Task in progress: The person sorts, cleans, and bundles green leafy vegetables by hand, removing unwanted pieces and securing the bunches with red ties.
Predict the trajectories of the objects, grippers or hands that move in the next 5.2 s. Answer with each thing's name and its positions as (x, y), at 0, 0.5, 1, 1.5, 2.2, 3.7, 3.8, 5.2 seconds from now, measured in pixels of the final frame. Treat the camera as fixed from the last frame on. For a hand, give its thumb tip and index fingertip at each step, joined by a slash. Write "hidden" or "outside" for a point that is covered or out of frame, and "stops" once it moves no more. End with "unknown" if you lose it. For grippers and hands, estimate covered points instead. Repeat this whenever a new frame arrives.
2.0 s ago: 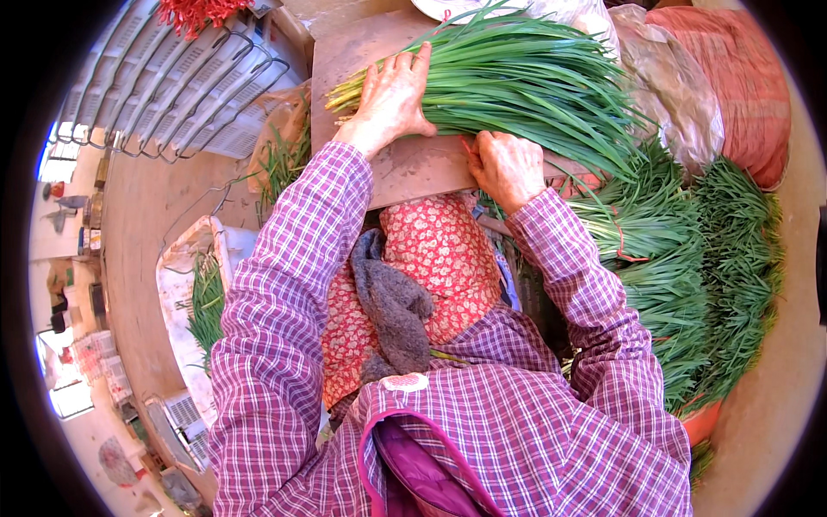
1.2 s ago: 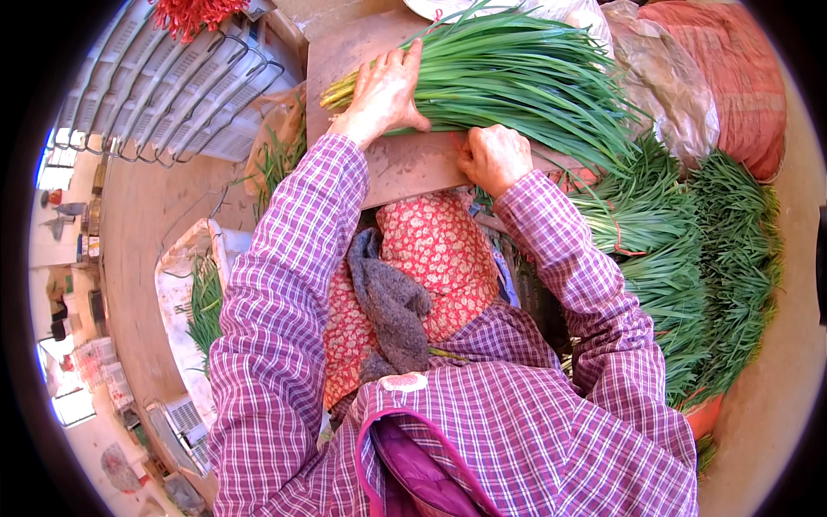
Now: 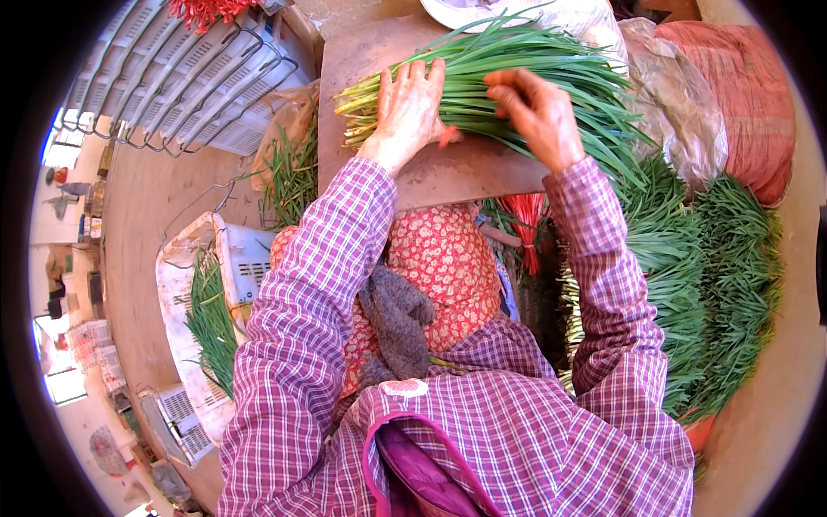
bunch of green garlic chives: (485, 84) (488, 72) (483, 78) (494, 76) (504, 92) (526, 89) (526, 89) (484, 122)
red plastic tie: (450, 133) (450, 119) (452, 107) (444, 120) (439, 137) (459, 111) (459, 111) (435, 152)
left hand: (451, 131)/(439, 60) (440, 122)/(437, 61) (453, 133)/(435, 61) (406, 43)/(396, 43) (436, 63)/(417, 66) (460, 50)/(452, 52) (460, 49)/(453, 50) (430, 134)/(432, 115)
right hand: (492, 89)/(487, 81) (467, 112)/(460, 100) (448, 85)/(454, 75) (445, 95)/(450, 90) (446, 109)/(450, 96) (454, 90)/(463, 89) (453, 88)/(463, 87) (431, 145)/(440, 150)

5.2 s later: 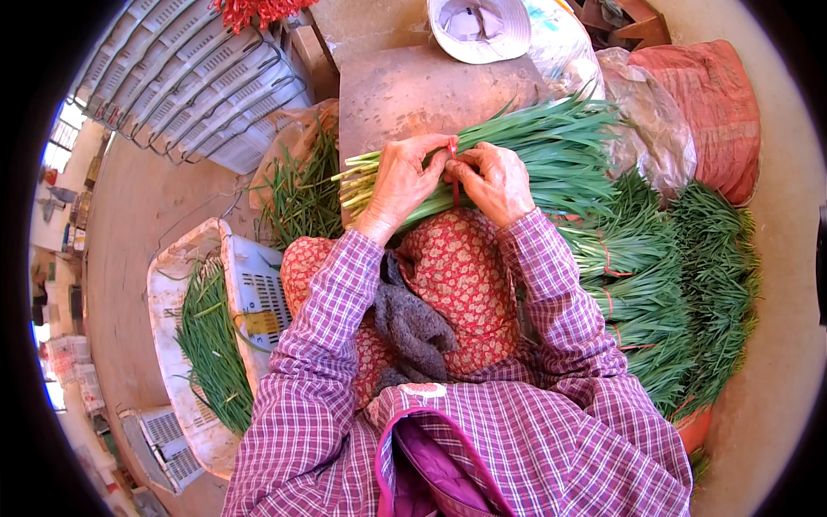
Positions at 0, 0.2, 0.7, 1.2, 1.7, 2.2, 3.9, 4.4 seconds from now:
bunch of green garlic chives: (498, 149) (497, 147) (491, 152) (484, 139) (518, 144) (535, 151) (429, 47) (427, 64)
red plastic tie: (454, 174) (453, 159) (459, 182) (444, 146) hidden hidden (424, 59) (448, 132)
left hand: (450, 158)/(451, 141) (451, 190)/(455, 146) (454, 201)/(456, 154) (449, 193)/(423, 106) (420, 156)/(418, 128) (407, 136)/(409, 124) outside (399, 142)/(373, 82)
right hand: (452, 168)/(456, 173) (451, 172)/(459, 171) (456, 173)/(468, 162) (439, 109)/(441, 105) (417, 138)/(421, 134) (429, 119)/(431, 114) outside (491, 95)/(473, 105)

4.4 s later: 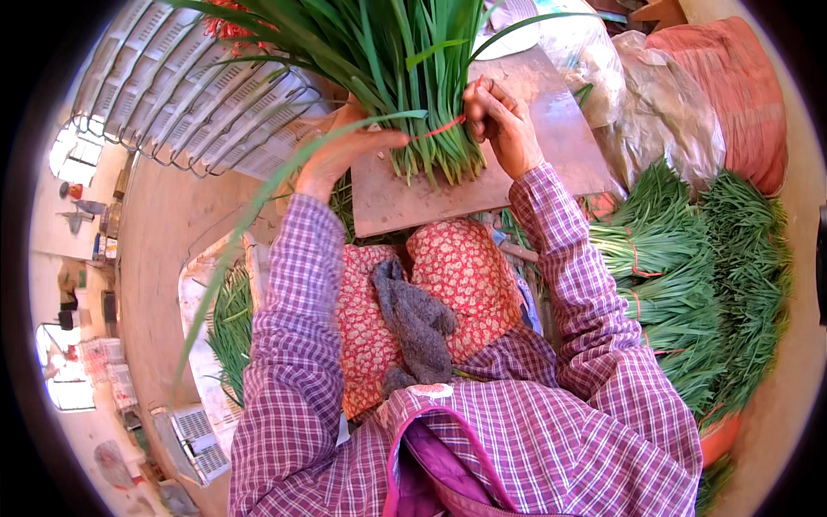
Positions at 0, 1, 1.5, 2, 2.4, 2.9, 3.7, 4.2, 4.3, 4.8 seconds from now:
bunch of green garlic chives: (413, 65) (490, 51) (523, 135) (513, 136) (504, 135) (518, 131) (514, 137) stops
red plastic tie: (442, 128) (459, 92) (467, 107) (480, 131) (479, 126) (473, 135) (476, 150) stops
grey cloth rag: (416, 321) (416, 321) (416, 321) (416, 321) (416, 321) (416, 321) (412, 344) (385, 224) (390, 223) (336, 222)
left hand: (402, 142)/(374, 87) (483, 82)/(484, 44) (458, 194)/(438, 102) (449, 182)/(447, 105) (476, 172)/(460, 112) (475, 162)/(461, 126) (343, 220)/(338, 191) (338, 240)/(335, 211) (324, 244)/(309, 213) (320, 252)/(340, 218)
right hand: (482, 87)/(466, 99) (536, 92)/(518, 87) (474, 102)/(460, 110) (478, 67)/(465, 74) (465, 66)/(455, 75) (478, 124)/(473, 133) (397, 300)/(405, 281) (435, 184)/(411, 165) (443, 186)/(415, 161) (330, 263)/(328, 229)

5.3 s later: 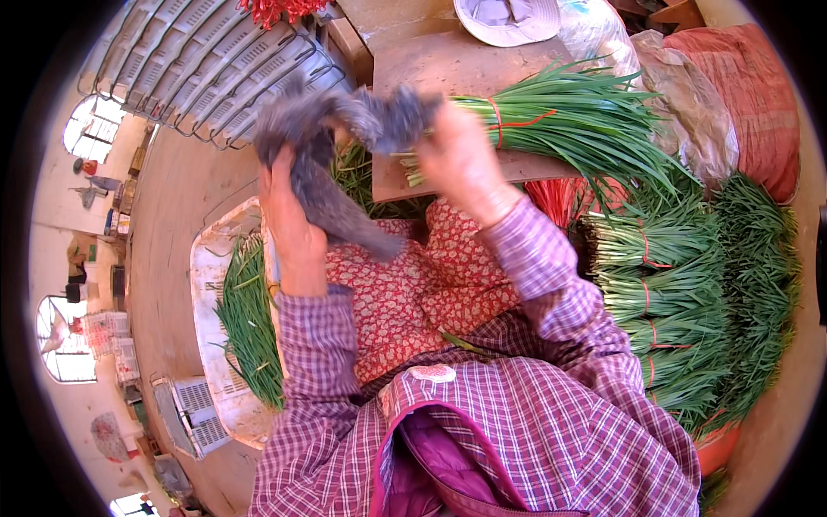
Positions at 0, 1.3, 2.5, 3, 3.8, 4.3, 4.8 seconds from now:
bunch of green garlic chives: (536, 119) (536, 119) (536, 119) (544, 120) (298, 62) (257, 121) (233, 149)
red plastic tie: (499, 124) (499, 124) (499, 124) (488, 143) (317, 93) (276, 144) (246, 160)
grey cloth rag: (323, 142) (447, 104) (543, 156) (626, 216) (373, 230) (297, 79) (474, 188)
left hand: (296, 149)/(307, 132) (418, 141)/(400, 128) (499, 221)/(527, 150) (527, 144)/(534, 67) (268, 49)/(286, 37) (217, 130)/(243, 103) (202, 173)/(224, 142)
right hand: (407, 132)/(398, 120) (524, 72)/(514, 68) (521, 178)/(520, 146) (651, 229)/(642, 211) (422, 242)/(399, 230) (334, 136)/(311, 101) (471, 180)/(452, 150)

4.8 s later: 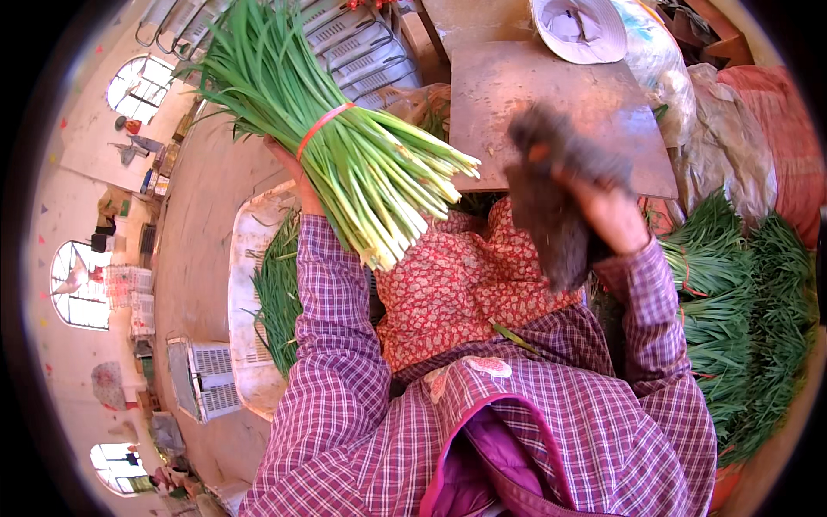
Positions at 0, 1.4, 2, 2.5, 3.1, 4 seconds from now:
bunch of green garlic chives: (310, 114) (333, 113) (307, 140) (327, 139) (334, 144) (273, 157)
red plastic tie: (320, 127) (351, 131) (334, 154) (351, 156) (356, 159) (293, 163)
grey cloth rag: (558, 187) (435, 160) (481, 287) (504, 309) stops
left hand: (273, 131)/(300, 105) (281, 130)/(315, 96) (276, 146)/(312, 108) (281, 148)/(311, 111) (282, 152)/(307, 117) (248, 181)/(270, 147)
right hand: (556, 179)/(540, 149) (442, 211)/(433, 169) (467, 341)/(463, 314) (474, 215)/(478, 189) (470, 209)/(471, 189) (560, 180)/(568, 181)

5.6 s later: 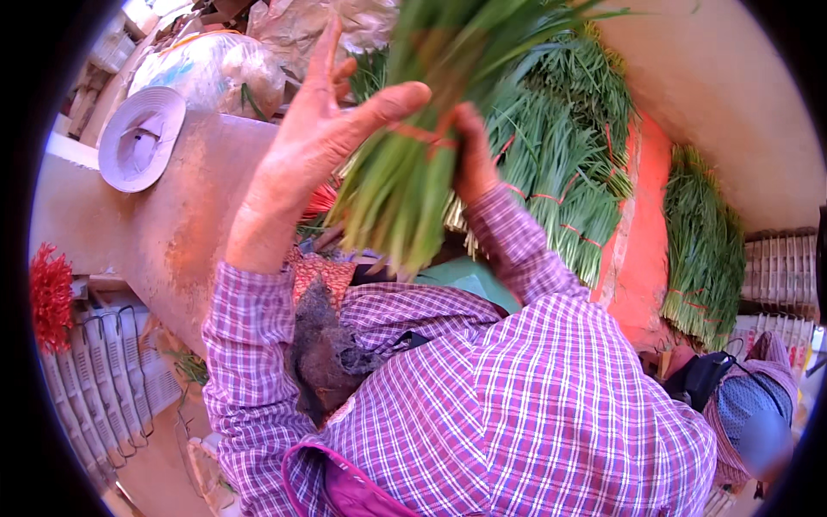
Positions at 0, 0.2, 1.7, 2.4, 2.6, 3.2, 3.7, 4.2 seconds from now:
bunch of green garlic chives: (433, 90) (548, 82) hidden hidden hidden hidden hidden hidden
red plastic tie: (421, 134) (542, 98) hidden hidden hidden hidden hidden hidden
grey cloth rag: (326, 355) (326, 355) (326, 355) (326, 355) (326, 355) (326, 355) (326, 355) (322, 372)
red plastic tie: hidden hidden hidden (313, 150) (317, 154) (265, 38) (207, 189) (167, 319)
left hand: (387, 93)/(326, 37) (314, 127)/(321, 104) (171, 409)/(164, 385) (190, 466)/(185, 450) (192, 468)/(187, 451) (203, 469)/(191, 448) outside outside
right hand: (458, 96)/(408, 99) (586, 97)/(537, 96) (323, 162)/(322, 160) (323, 147)/(330, 144) (323, 154)/(332, 148) (279, 52)/(280, 56) (178, 189)/(178, 182) (309, 387)/(291, 385)

